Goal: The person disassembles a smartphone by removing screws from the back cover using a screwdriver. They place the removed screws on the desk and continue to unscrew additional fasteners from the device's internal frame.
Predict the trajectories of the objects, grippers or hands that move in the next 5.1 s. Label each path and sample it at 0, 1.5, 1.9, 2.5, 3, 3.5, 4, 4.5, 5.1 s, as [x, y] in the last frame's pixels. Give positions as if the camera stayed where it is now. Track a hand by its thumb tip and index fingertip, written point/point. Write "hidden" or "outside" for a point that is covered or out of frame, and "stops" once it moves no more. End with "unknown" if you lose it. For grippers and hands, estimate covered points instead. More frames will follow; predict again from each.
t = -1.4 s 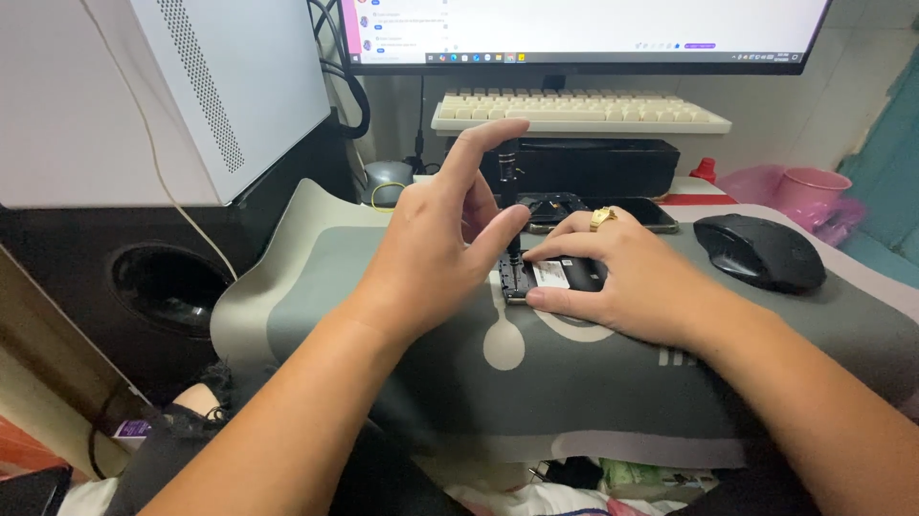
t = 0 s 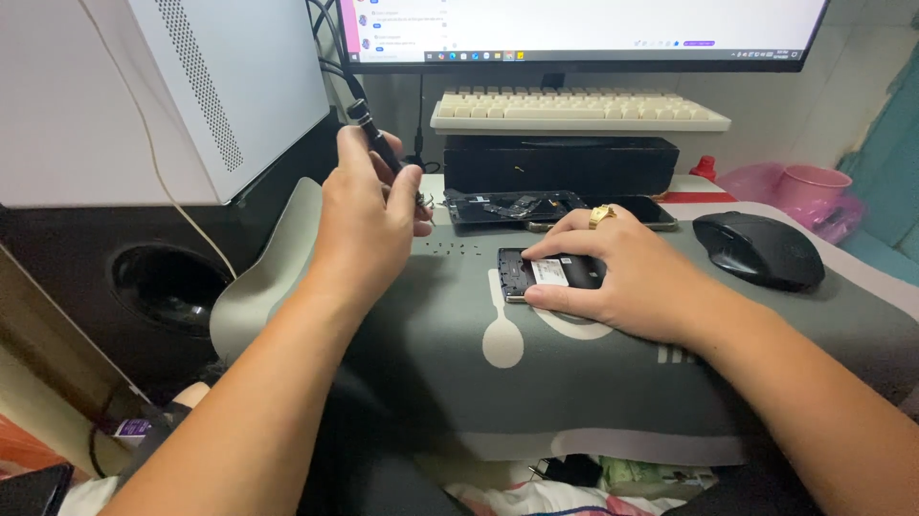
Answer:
black precision screwdriver: [391, 161] [494, 201] [492, 200] [507, 200] [499, 201] [498, 201] [483, 184] [395, 178] [382, 153]
left hand: [409, 168]/[398, 157] [507, 227]/[503, 133] [507, 228]/[495, 133] [512, 217]/[523, 137] [506, 210]/[509, 135] [500, 214]/[508, 132] [498, 215]/[479, 110] [411, 192]/[398, 182] [399, 162]/[385, 148]
right hand: [529, 298]/[522, 266] [530, 294]/[523, 261] [529, 295]/[525, 261] [530, 295]/[524, 261] [531, 295]/[524, 261] [529, 294]/[524, 262] [530, 294]/[523, 261] [531, 295]/[525, 263] [527, 285]/[555, 244]

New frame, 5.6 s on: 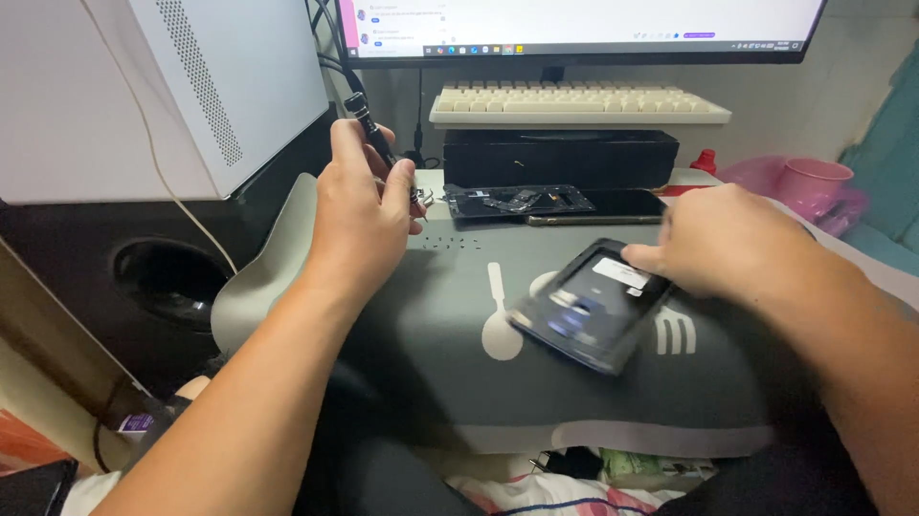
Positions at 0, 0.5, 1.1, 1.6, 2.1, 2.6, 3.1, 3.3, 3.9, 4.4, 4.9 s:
black precision screwdriver: [388, 152] [394, 160] [432, 177] [402, 171] [405, 167] [404, 166] [474, 195] [480, 202] [472, 198] [470, 186] [464, 172]
opened smartphone with white label: [595, 304] [574, 278] [577, 271] [584, 273] stops
small L-shaped black phone board: hidden hidden hidden [506, 203] [506, 203] [524, 195] [556, 207] [552, 206] [545, 202] [553, 177] [557, 156]
left hand: [401, 163]/[390, 148] [411, 165]/[399, 148] [443, 185]/[408, 103] [413, 176]/[371, 107] [418, 171]/[376, 100] [421, 178]/[376, 108] [529, 185]/[521, 198] [532, 197]/[522, 224] [512, 184]/[505, 227] [519, 169]/[510, 208] [516, 147]/[505, 197]
right hand: [626, 252]/[691, 283] [543, 312]/[537, 255] [536, 302]/[534, 251] [505, 206]/[523, 179] [509, 203]/[520, 185] [540, 199]/[532, 182] [576, 214]/[583, 217] [556, 220]/[587, 222] [564, 214]/[583, 169] [568, 197]/[591, 143] [597, 167]/[593, 122]

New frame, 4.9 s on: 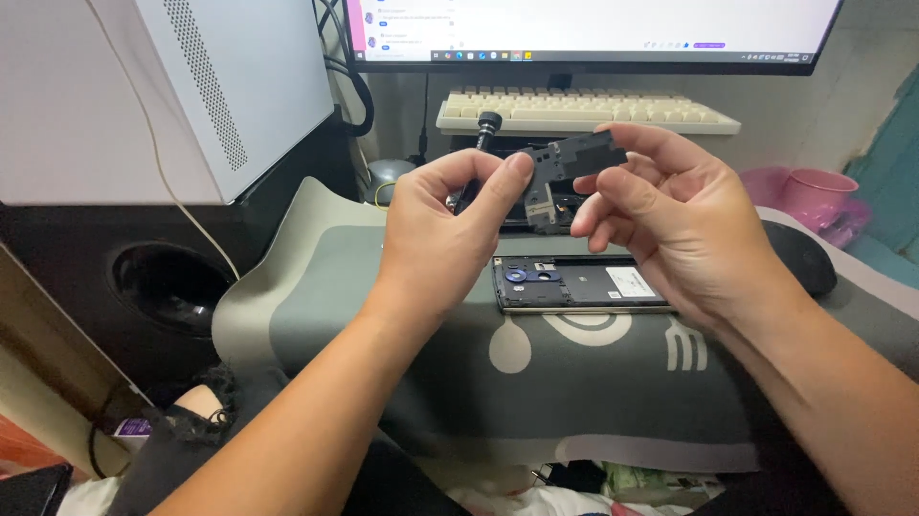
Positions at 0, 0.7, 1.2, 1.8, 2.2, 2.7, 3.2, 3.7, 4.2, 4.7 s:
black precision screwdriver: [471, 183] [476, 192] [474, 199] [442, 200] [458, 168] [511, 167] [396, 92] [445, 38] [407, 112] [414, 119]
small L-shaped black phone board: [566, 169] [559, 176] [537, 195] [519, 198] [527, 214] hidden hidden hidden hidden hidden
flat black phone frame panel: [509, 214] [509, 214] [509, 214] [509, 214] [509, 214] [555, 212] [476, 148] [496, 95] stops
left hand: [524, 159]/[512, 209] [523, 176]/[533, 204] [514, 184]/[516, 225] [476, 186]/[491, 196] [458, 203]/[496, 203] [497, 220]/[500, 219] [420, 170]/[414, 166] [460, 96]/[456, 92] [452, 144]/[454, 144] [454, 148]/[457, 143]
right hand: [606, 180]/[602, 134] [601, 176]/[597, 209] [568, 205]/[577, 247] [551, 185]/[558, 201] [625, 220]/[613, 222] [641, 205]/[622, 212] [642, 203]/[623, 206] [634, 212]/[615, 215] [605, 200]/[587, 185] [611, 195]/[584, 185]

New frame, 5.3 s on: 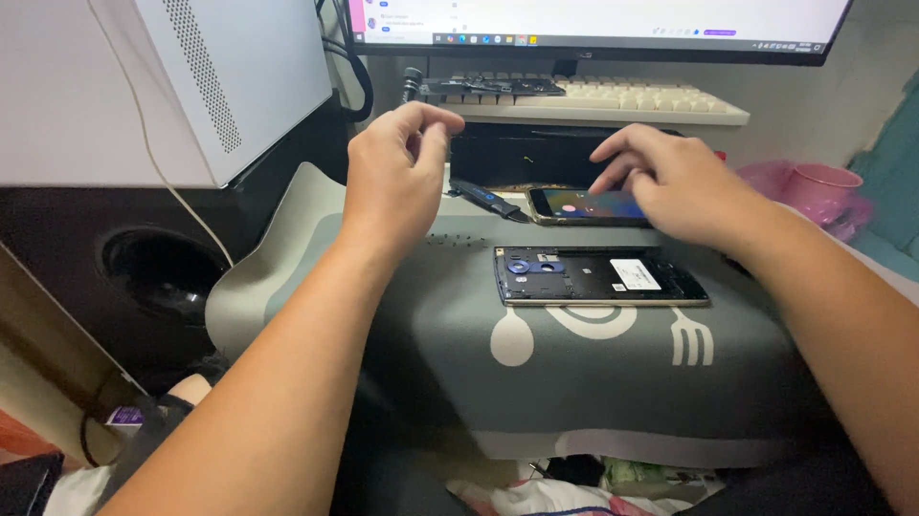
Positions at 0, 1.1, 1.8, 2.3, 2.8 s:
black precision screwdriver: [409, 100] [409, 141] [443, 175] [490, 168] [492, 164]
left hand: [430, 131]/[457, 123] [420, 138]/[387, 72] [450, 168]/[433, 119] [504, 157]/[473, 100] [513, 146]/[473, 105]
right hand: [639, 177]/[596, 160] [689, 168]/[638, 142] [545, 244]/[538, 244] [539, 236]/[542, 229] [538, 240]/[541, 233]

